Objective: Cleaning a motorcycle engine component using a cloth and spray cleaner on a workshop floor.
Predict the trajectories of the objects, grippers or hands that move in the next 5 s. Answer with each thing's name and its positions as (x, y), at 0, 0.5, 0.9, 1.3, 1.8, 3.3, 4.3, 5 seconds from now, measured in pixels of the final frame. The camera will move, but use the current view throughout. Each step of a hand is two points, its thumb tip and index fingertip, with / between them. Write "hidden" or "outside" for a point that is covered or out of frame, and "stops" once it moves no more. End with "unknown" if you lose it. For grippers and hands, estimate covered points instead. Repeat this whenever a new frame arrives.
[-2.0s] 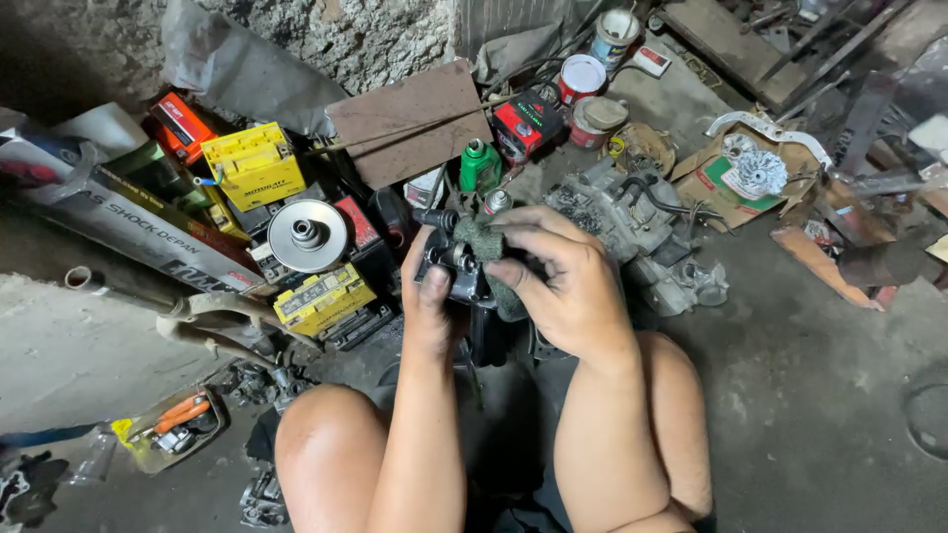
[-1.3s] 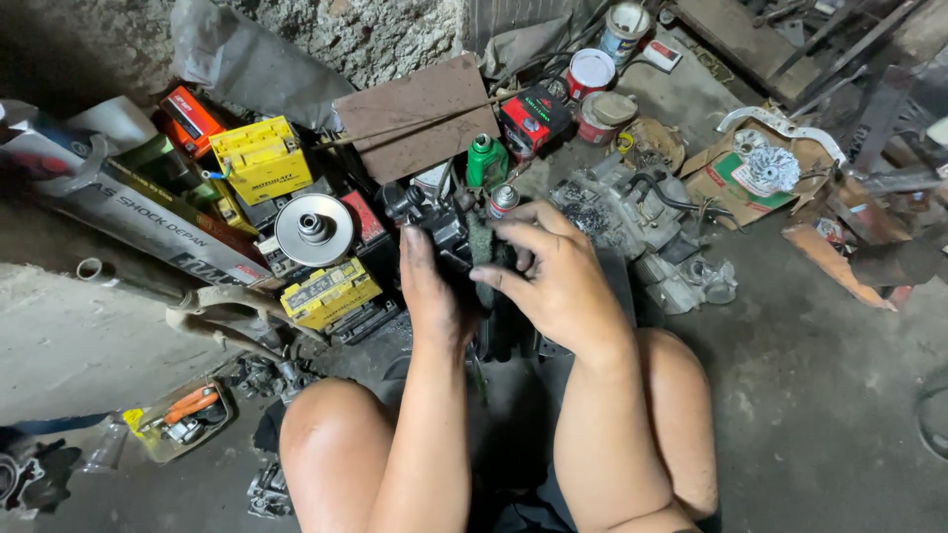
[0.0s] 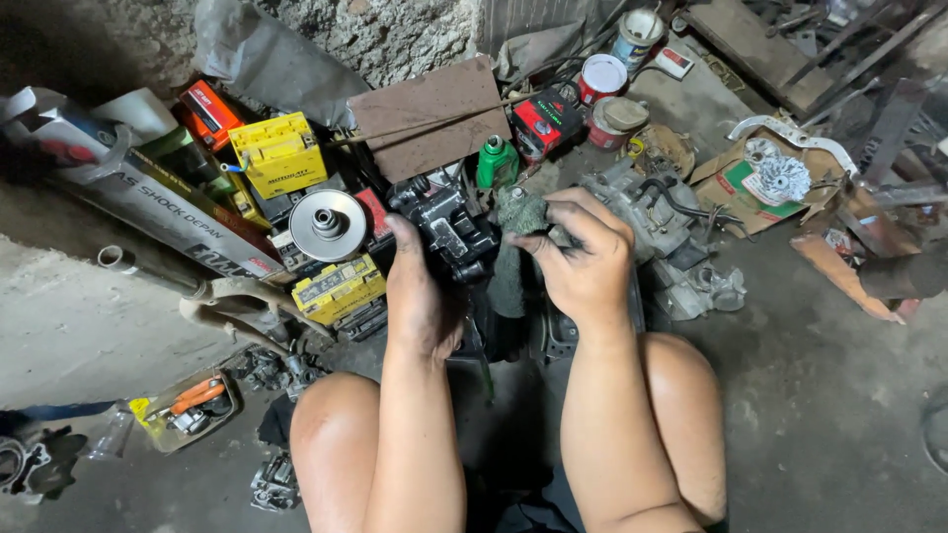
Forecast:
black motorcycle brake caliper: (446, 228) (463, 241) (451, 228) (474, 208) (513, 189) (466, 215) (476, 237) (497, 235)
dirty green cloth: (515, 244) (492, 273) (493, 255) (523, 228) (539, 257) (507, 226) (517, 211) (519, 223)
left hand: (387, 198)/(421, 197) (426, 201)/(428, 214) (385, 185)/(428, 193) (415, 199)/(459, 185) (511, 250)/(471, 181) (536, 260)/(424, 184) (532, 270)/(455, 187) (534, 278)/(477, 189)
right hand: (505, 230)/(528, 226) (469, 296)/(477, 225) (460, 270)/(481, 203) (490, 239)/(516, 184) (554, 208)/(559, 169) (502, 220)/(517, 231) (516, 234)/(521, 219) (514, 226)/(531, 209)

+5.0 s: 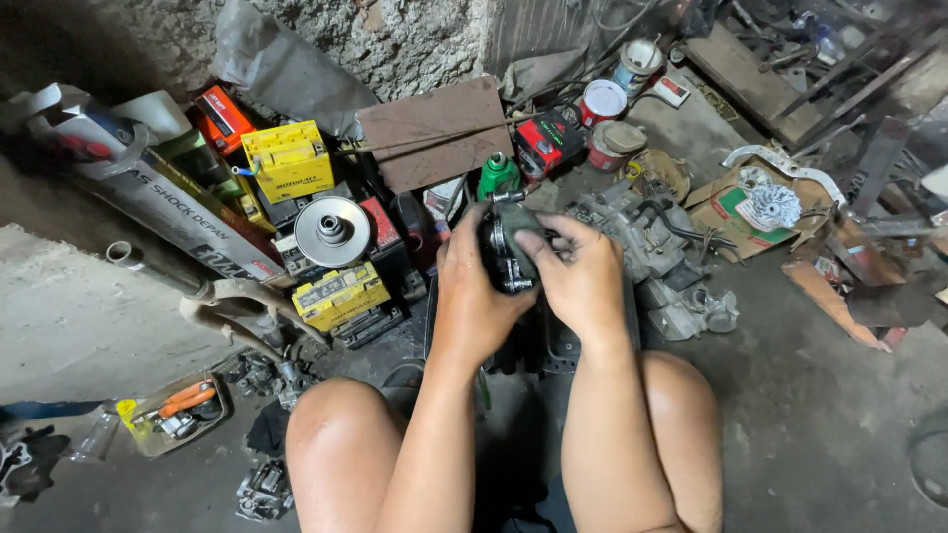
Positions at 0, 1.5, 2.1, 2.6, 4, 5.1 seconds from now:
black motorcycle brake caliper: (502, 247) (487, 243) (477, 255) (470, 266) (464, 254) (468, 265)
dirty green cloth: (523, 237) (526, 241) (499, 272) (507, 279) (484, 263) (503, 265)
left hand: (537, 290)/(485, 202) (457, 253)/(461, 194) (463, 237)/(448, 222) (438, 228)/(437, 221) (430, 228)/(427, 224) (427, 232)/(431, 231)
right hand: (518, 240)/(535, 224) (502, 265)/(501, 236) (473, 309)/(483, 234) (493, 267)/(499, 275) (468, 292)/(474, 274) (483, 268)/(489, 256)

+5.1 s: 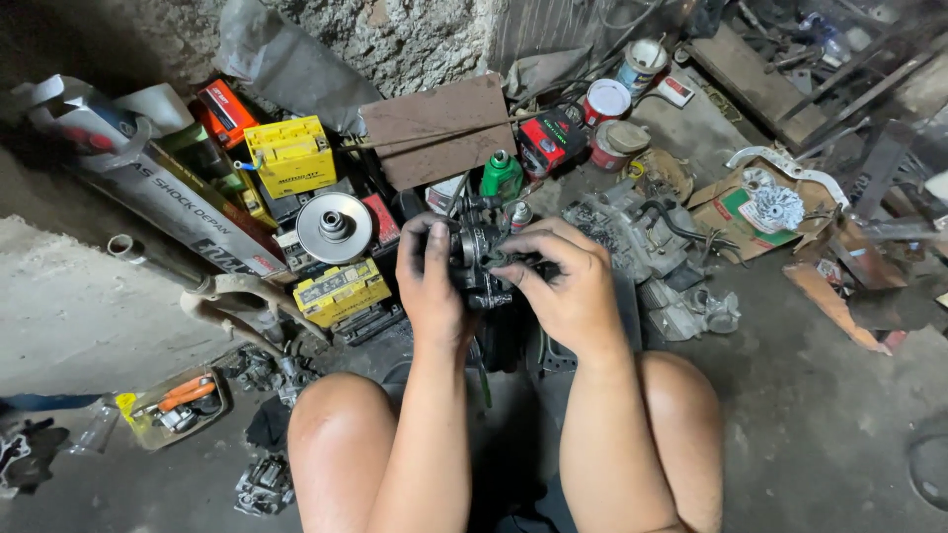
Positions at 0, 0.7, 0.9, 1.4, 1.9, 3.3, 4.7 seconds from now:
black motorcycle brake caliper: (476, 261) (509, 274) (495, 278) (488, 276) (498, 285) (459, 259) (502, 280)
dirty green cloth: (512, 261) (557, 230) (571, 239) (565, 256) (551, 245) (521, 269) (556, 270)
left hand: (435, 227)/(439, 225) (498, 251)/(497, 239) (457, 248)/(473, 238) (412, 220)/(495, 220) (442, 226)/(502, 238) (413, 240)/(447, 196) (468, 233)/(496, 218)
right hand: (492, 264)/(498, 251) (568, 220)/(584, 220) (614, 213)/(612, 207) (586, 215)/(602, 215) (539, 240)/(554, 224) (539, 229)/(537, 223) (531, 271)/(540, 258)

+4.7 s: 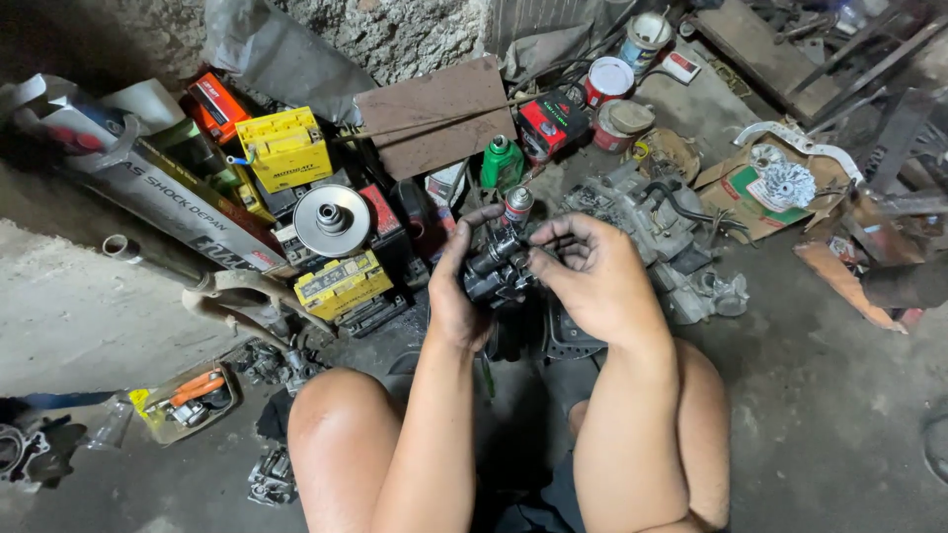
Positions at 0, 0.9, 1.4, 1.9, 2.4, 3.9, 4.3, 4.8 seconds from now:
black motorcycle brake caliper: (496, 269) (497, 280) (488, 280) (492, 277) (512, 264) (474, 255) (470, 252) (481, 241)
dirty green cloth: (551, 258) (551, 266) (547, 259) (526, 268) (547, 251) (507, 259) (504, 255) (513, 229)
left hand: (459, 223)/(489, 207) (469, 232)/(490, 221) (462, 234)/(499, 222) (471, 232)/(502, 227) (491, 237)/(497, 217) (453, 246)/(469, 229) (444, 220)/(468, 213) (462, 244)/(446, 189)
right hand: (525, 260)/(535, 246) (532, 282)/(539, 255) (551, 266)/(551, 244) (517, 289)/(525, 251) (515, 273)/(530, 228) (496, 266)/(505, 242) (489, 271)/(487, 226) (518, 247)/(501, 218)

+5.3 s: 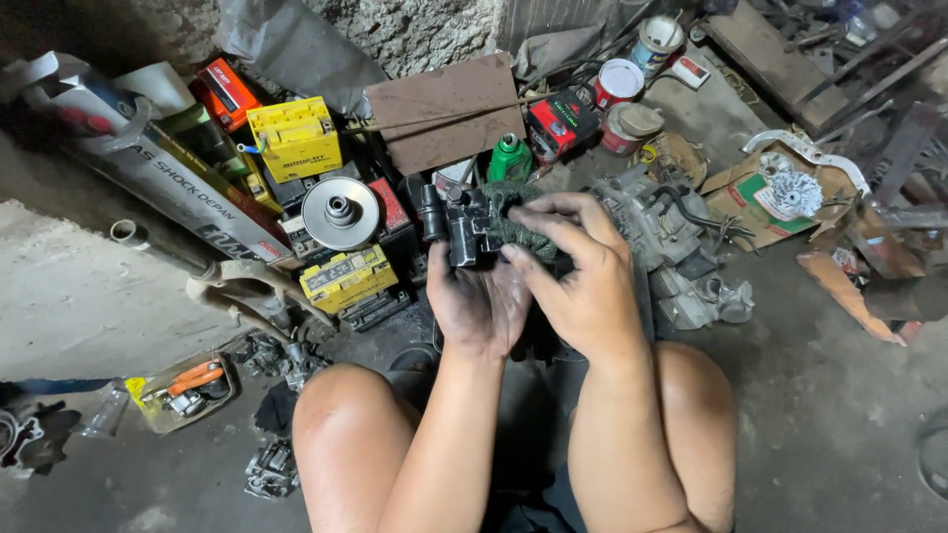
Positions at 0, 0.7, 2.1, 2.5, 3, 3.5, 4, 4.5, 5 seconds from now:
black motorcycle brake caliper: (468, 227) (475, 228) (481, 243) (518, 244) (512, 245) (486, 239) (484, 233) (500, 239) (488, 249)
dirty green cloth: (515, 222) (523, 207) (540, 219) (558, 211) (564, 214) (533, 230) (535, 240) (550, 262) (559, 278)
left hand: (434, 229)/(473, 216) (437, 217)/(484, 197) (417, 222)/(470, 189) (450, 208)/(497, 214) (526, 239)/(508, 205) (463, 208)/(470, 201) (448, 210)/(459, 182) (479, 216)/(491, 186) (426, 223)/(481, 191)
right hand: (504, 250)/(510, 216) (523, 240)/(517, 222) (543, 224)/(552, 208) (562, 212)/(563, 199) (557, 205)/(562, 193) (533, 234)/(524, 220) (521, 277)/(522, 219) (524, 280)/(537, 243) (569, 238)/(587, 218)

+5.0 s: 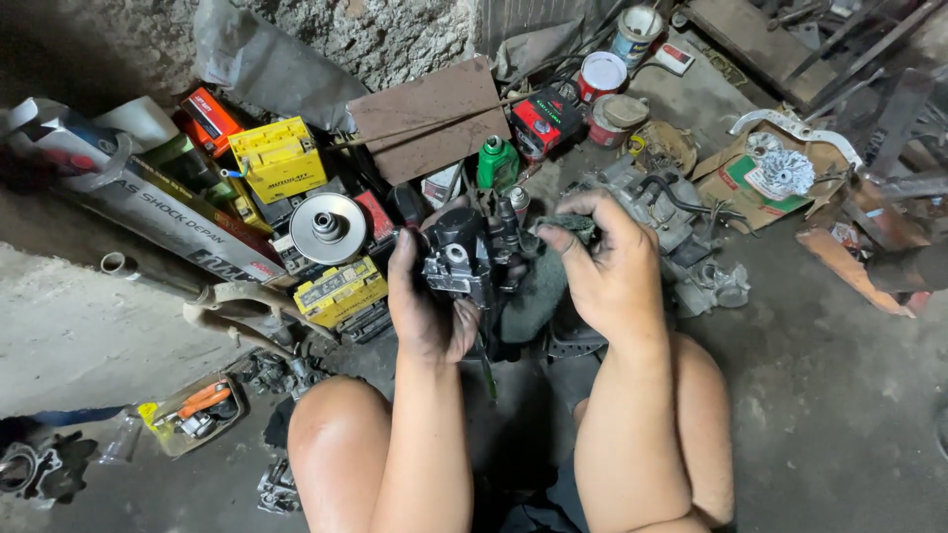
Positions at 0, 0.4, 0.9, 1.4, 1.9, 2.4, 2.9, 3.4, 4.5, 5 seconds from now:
black motorcycle brake caliper: (467, 255) (473, 257) (481, 263) (463, 258) (489, 263) (465, 263) (467, 258) (450, 266) (462, 276) (459, 272)
dirty green cloth: (539, 278) (554, 222) (538, 237) (524, 273) (555, 273) (513, 288) (536, 280) (490, 265) (507, 262) (505, 258)
left hand: (402, 234)/(456, 198) (404, 237)/(457, 204) (425, 240)/(474, 209) (402, 239)/(447, 206) (472, 248)/(487, 219) (420, 240)/(458, 212) (432, 255)/(465, 207) (404, 252)/(453, 213) (430, 266)/(474, 224) (412, 266)/(457, 220)
right hand: (547, 239)/(562, 217) (556, 236)/(560, 199) (520, 255)/(541, 226) (515, 240)/(521, 216) (528, 253)/(545, 242) (513, 258)/(506, 247) (541, 235)/(548, 225) (509, 281)/(474, 248) (490, 274)/(502, 235) (491, 265)/(501, 229)

